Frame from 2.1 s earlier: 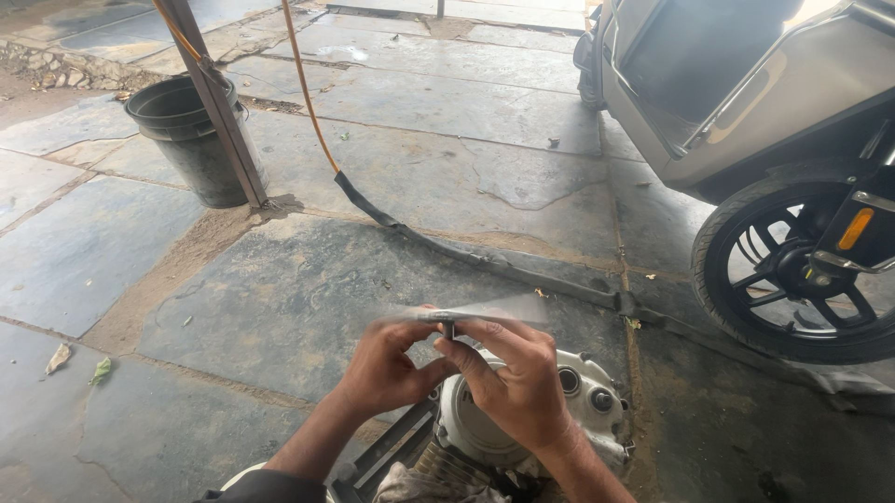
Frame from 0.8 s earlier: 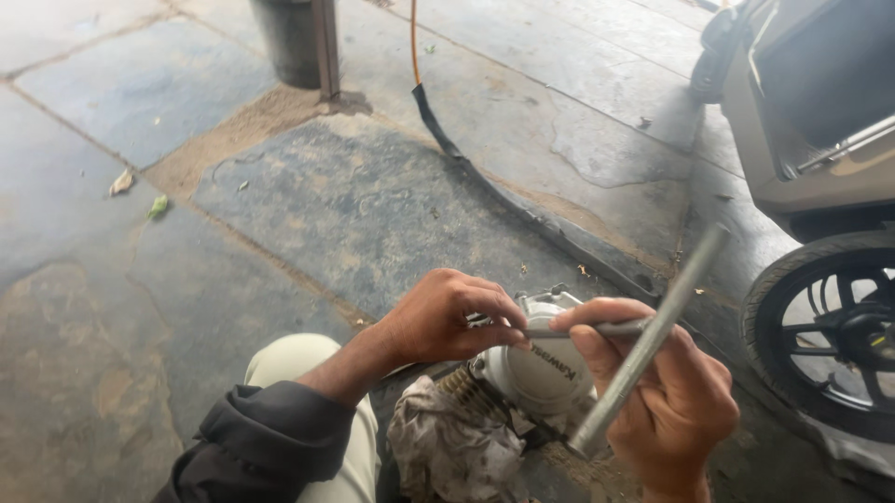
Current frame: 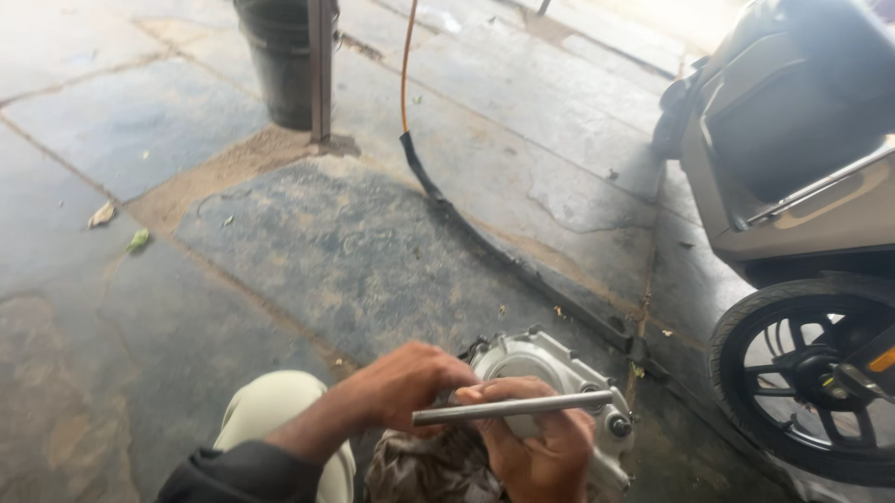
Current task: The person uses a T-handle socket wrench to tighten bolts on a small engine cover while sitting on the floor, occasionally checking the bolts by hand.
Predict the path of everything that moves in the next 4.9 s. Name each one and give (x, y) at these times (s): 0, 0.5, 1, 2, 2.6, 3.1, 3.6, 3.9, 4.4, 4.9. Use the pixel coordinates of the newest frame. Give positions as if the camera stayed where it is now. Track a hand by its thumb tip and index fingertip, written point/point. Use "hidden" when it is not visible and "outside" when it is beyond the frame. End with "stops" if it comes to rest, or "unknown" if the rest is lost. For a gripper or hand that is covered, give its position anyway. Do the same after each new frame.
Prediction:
metal T-handle socket wrench: (501, 408) (491, 422) (463, 441) (498, 422) (471, 433) (465, 423) (464, 435) (437, 432) (459, 433) (467, 419)
left hand: (461, 411)/(466, 407) (474, 425)/(474, 421) (477, 435)/(466, 431) (498, 438)/(512, 439) (488, 419)/(476, 420) (518, 442)/(504, 437) (485, 441)/(473, 442) (490, 429)/(487, 421) (484, 426)/(465, 427) (487, 427)/(473, 428)
right hand: (472, 392)/(484, 386) (578, 406)/(500, 411) (507, 405)/(476, 452) (501, 435)/(500, 398) (465, 446)/(483, 439) (463, 444)/(472, 424) (469, 443)/(479, 419) (477, 446)/(480, 436) (486, 454)/(495, 434) (490, 455)/(484, 426)

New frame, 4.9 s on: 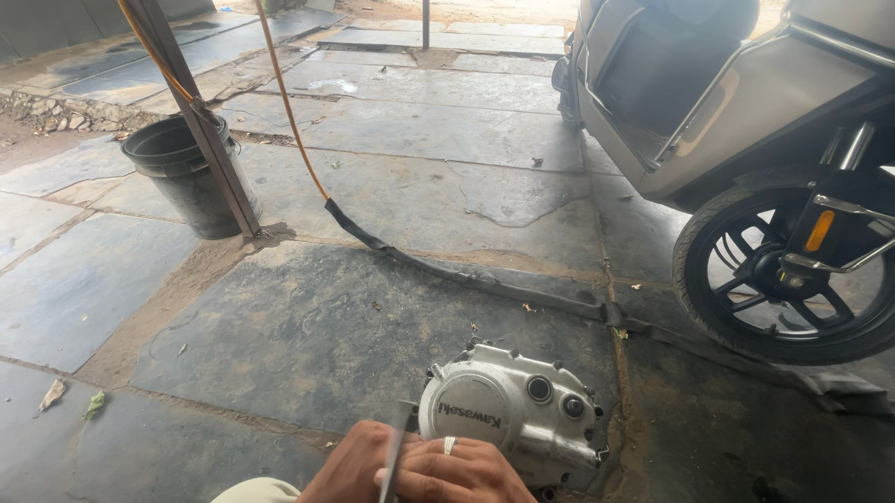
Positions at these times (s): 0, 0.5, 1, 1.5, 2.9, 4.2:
metal T-handle socket wrench: (390, 464) outside outside outside (525, 477) (520, 502)
left hand: (427, 461)/(421, 467) (425, 473)/(431, 462) (421, 466)/(437, 432) (425, 476)/(440, 412) outside/(490, 502) (495, 500)/outside
right hand: (399, 494)/(383, 469) outside/(422, 498) outside/(543, 490) outside/(516, 497) outside/(509, 490) outside

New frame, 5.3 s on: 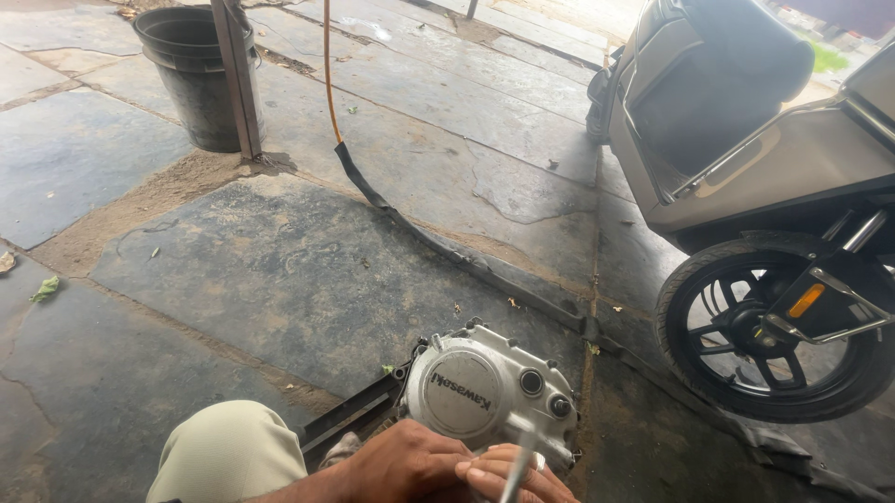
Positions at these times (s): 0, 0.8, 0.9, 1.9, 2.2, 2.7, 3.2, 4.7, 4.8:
metal T-handle socket wrench: (513, 474) (467, 483) (463, 485) (487, 497) (521, 490) (471, 485) (509, 475) outside outside
left hand: (478, 488)/(481, 482) (476, 492)/(469, 486) (474, 493)/(459, 484) (487, 487)/(497, 470) (481, 487)/(475, 477) (486, 491)/(481, 477) (476, 481)/(469, 464) outside outside
right hand: (475, 502)/(471, 473) (466, 502)/(466, 489) outside/(464, 490) (487, 502)/(486, 476) (490, 502)/(488, 475) outside/(492, 475) (525, 501)/(505, 468) outside outside

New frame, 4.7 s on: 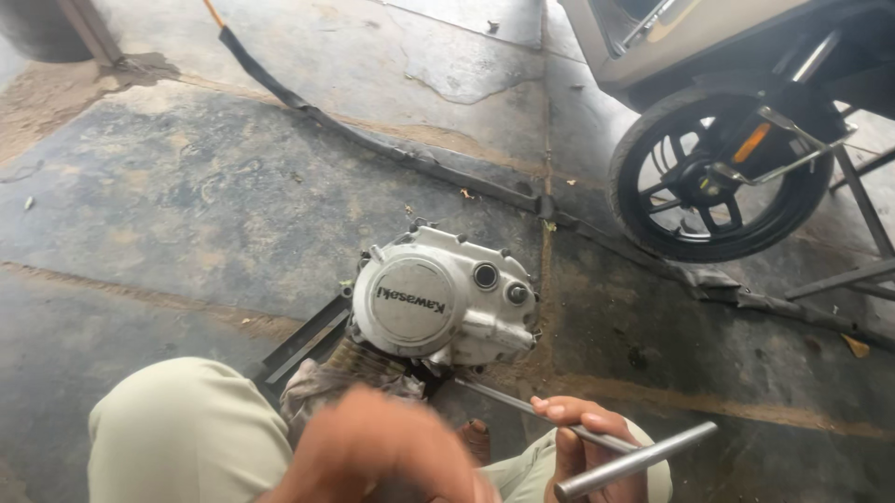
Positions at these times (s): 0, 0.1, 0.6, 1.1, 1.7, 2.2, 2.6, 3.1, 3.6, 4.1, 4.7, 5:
metal T-handle socket wrench: (580, 430) (572, 431) (524, 417) (535, 417) (473, 420) (484, 424) (490, 417) (521, 424) (526, 422) (532, 425) (536, 432) (544, 440)
left hand: outside/(451, 502) (448, 445)/(456, 433) (480, 409)/(488, 379) (474, 396)/(484, 386) (471, 408)/(480, 394) (491, 413)/(497, 395) (490, 411)/(477, 390) (496, 407)/(506, 380) (503, 409)/(508, 384) (503, 412)/(511, 381) (508, 418)/(513, 386) (509, 406)/(501, 380)
right hand: (569, 429)/(589, 413) (557, 428)/(578, 412) (527, 421)/(546, 409) (568, 424)/(580, 375) (495, 399)/(522, 404) (559, 411)/(525, 412) (468, 423)/(483, 407) (494, 417)/(497, 382) (507, 416)/(499, 381) (499, 413)/(501, 393) (503, 417)/(503, 391) (503, 426)/(513, 405)

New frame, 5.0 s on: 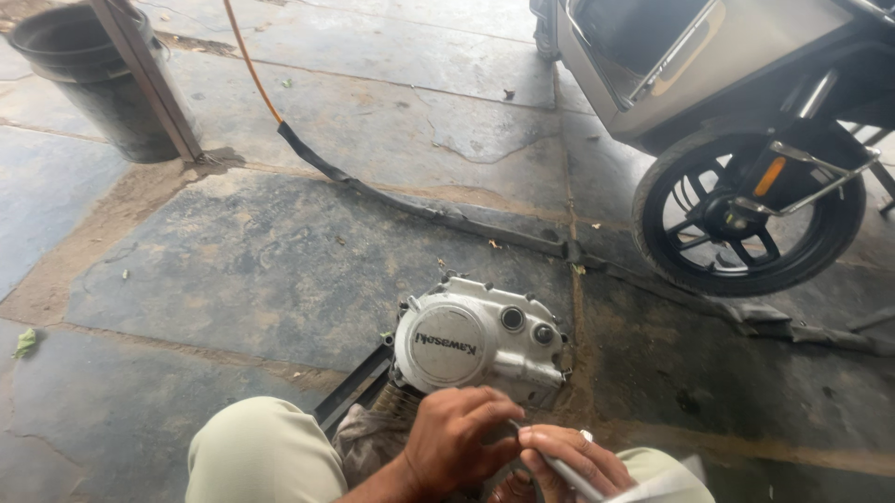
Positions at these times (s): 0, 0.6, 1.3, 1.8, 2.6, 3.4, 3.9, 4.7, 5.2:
metal T-handle socket wrench: (565, 471) (658, 434) (588, 444) (584, 447) (554, 447) (571, 451) (569, 448) (576, 450) (581, 458)
left hand: (528, 437)/(517, 411) (488, 402)/(503, 369) (553, 429)/(570, 401) (561, 430)/(568, 417) (564, 427)/(556, 406) (575, 437)/(567, 406) (573, 432)/(562, 410) (578, 437)/(586, 405) (563, 429)/(559, 406)
right hand: (526, 459)/(533, 437) (625, 417)/(625, 410) (560, 432)/(572, 410) (657, 417)/(609, 471) (519, 443)/(544, 427) (543, 440)/(565, 420) (536, 438)/(560, 415) (542, 444)/(571, 421) (549, 439)/(570, 411)

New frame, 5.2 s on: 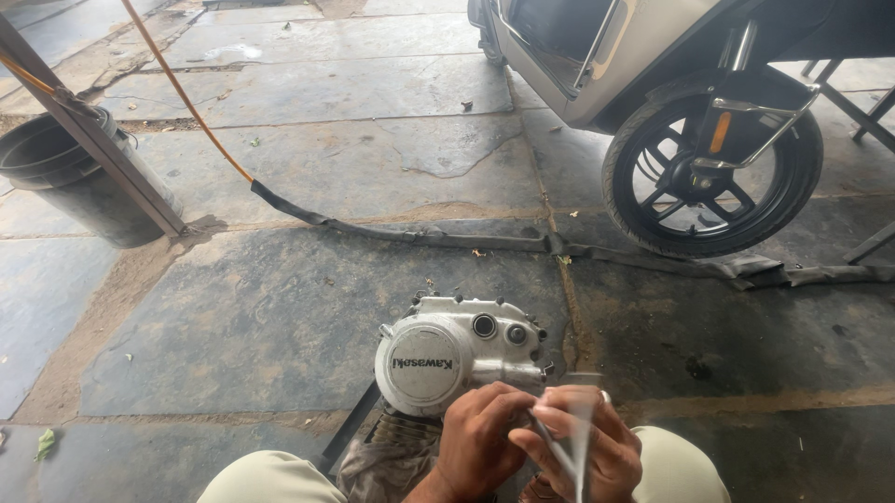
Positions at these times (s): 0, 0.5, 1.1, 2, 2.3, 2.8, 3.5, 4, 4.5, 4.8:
metal T-handle socket wrench: (558, 447) (668, 428) (599, 338) (580, 377) (574, 381) (561, 361) (561, 377) (566, 364) (556, 365) (555, 359)
left hand: (540, 422)/(531, 401) (519, 412)/(519, 367) (515, 406)/(515, 363) (548, 369)/(554, 355) (541, 368)/(549, 364) (546, 364)/(551, 344) (546, 378)/(556, 357) (545, 373)/(552, 326) (546, 367)/(547, 337) (543, 364)/(554, 345)
right hand: (524, 435)/(539, 403) (616, 419)/(614, 400) (576, 346)/(578, 335) (590, 424)/(612, 320) (632, 380)/(565, 360) (566, 366)/(555, 355) (540, 371)/(543, 344) (548, 369)/(556, 351) (540, 371)/(556, 355) (552, 365)/(557, 349)

